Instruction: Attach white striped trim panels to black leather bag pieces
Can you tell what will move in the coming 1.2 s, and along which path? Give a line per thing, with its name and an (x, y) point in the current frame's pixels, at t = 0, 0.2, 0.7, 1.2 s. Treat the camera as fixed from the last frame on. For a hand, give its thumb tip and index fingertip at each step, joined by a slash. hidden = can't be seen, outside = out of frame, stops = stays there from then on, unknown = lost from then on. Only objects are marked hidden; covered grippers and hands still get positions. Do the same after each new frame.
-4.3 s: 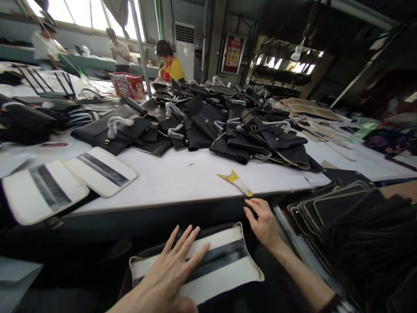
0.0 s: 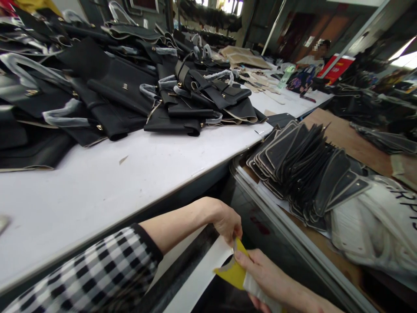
black leather bag with white striped panel: (186, 271) (185, 272) (181, 278) (185, 291)
yellow forked tool with taped handle: (241, 276) (238, 274) (226, 271) (228, 284)
left hand: (231, 248)/(237, 251) (229, 247)/(236, 251) (236, 248)/(227, 241) (234, 255)/(231, 241)
right hand: (233, 251)/(233, 277) (231, 249)/(230, 275) (225, 247)/(220, 279) (222, 255)/(219, 291)

